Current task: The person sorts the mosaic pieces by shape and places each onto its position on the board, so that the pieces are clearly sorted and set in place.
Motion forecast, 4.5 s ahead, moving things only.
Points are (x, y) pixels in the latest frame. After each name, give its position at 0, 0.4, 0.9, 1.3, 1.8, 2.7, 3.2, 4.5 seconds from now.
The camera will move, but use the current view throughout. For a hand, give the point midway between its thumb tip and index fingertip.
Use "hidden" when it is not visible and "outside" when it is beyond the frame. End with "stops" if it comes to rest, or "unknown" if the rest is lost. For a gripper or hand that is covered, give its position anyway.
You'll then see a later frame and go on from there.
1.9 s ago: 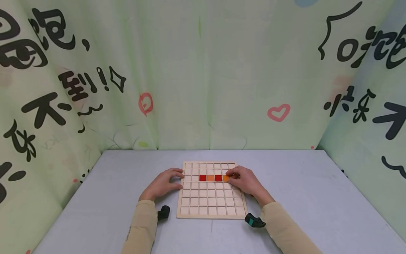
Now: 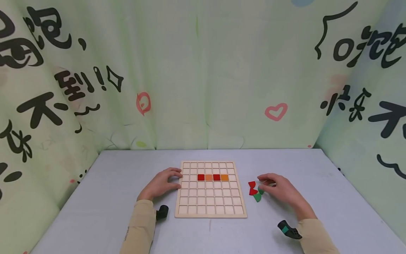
green quarter-circle tile: (261, 190) (261, 189) (261, 190) (261, 188) (261, 187) (257, 180) (242, 180) (205, 183)
right hand: (262, 182) (265, 187) (264, 187) (264, 186) (265, 186) (262, 179) (248, 179) (210, 182)

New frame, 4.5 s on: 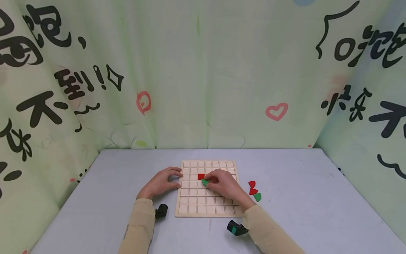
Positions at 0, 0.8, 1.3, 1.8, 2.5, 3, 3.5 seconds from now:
right hand: (210, 181) (206, 183) (206, 183) (206, 183) (208, 182) (236, 179) (262, 181)

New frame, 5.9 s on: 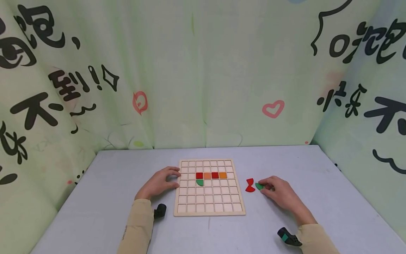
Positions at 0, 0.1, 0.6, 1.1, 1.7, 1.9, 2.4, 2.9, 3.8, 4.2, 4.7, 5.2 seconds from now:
green quarter-circle tile: (259, 186) (258, 185) (257, 184) (255, 179) (242, 174) (235, 172) (218, 177) (211, 179) (208, 182) stops
right hand: (263, 186) (263, 185) (262, 183) (260, 179) (248, 174) (241, 172) (224, 176) (217, 178) (214, 182) stops

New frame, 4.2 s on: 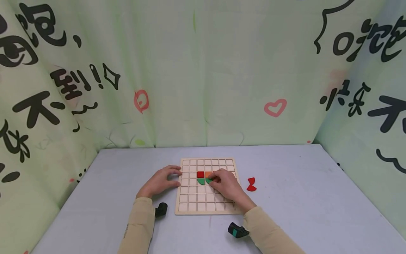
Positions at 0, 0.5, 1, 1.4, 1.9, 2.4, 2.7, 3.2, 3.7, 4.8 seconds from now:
right hand: (214, 180) (214, 180) (215, 180) (222, 177) (250, 174) (266, 178) (265, 181) (261, 187) (258, 188) (256, 189)

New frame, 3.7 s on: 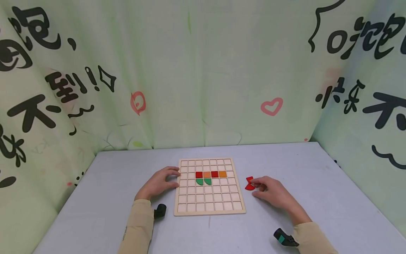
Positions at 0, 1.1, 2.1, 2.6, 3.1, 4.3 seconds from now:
red quarter-circle tile: (250, 187) (249, 189) (243, 182) (229, 180) (220, 179) (215, 181)
right hand: (256, 187) (254, 188) (248, 181) (234, 179) (225, 178) (220, 181)

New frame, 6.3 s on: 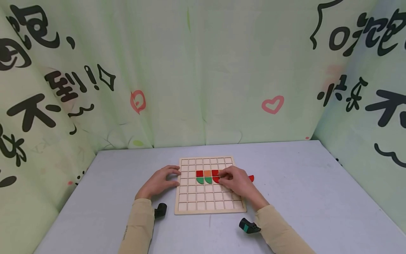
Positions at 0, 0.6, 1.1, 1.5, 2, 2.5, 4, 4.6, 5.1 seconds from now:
red quarter-circle tile: (252, 178) (252, 178) (252, 178) (250, 180) (248, 181) (248, 180) (243, 170) (232, 172) (230, 174)
right hand: (224, 176) (250, 172) (258, 174) (256, 177) (255, 180) (253, 178) (248, 169) (238, 171) (235, 173)

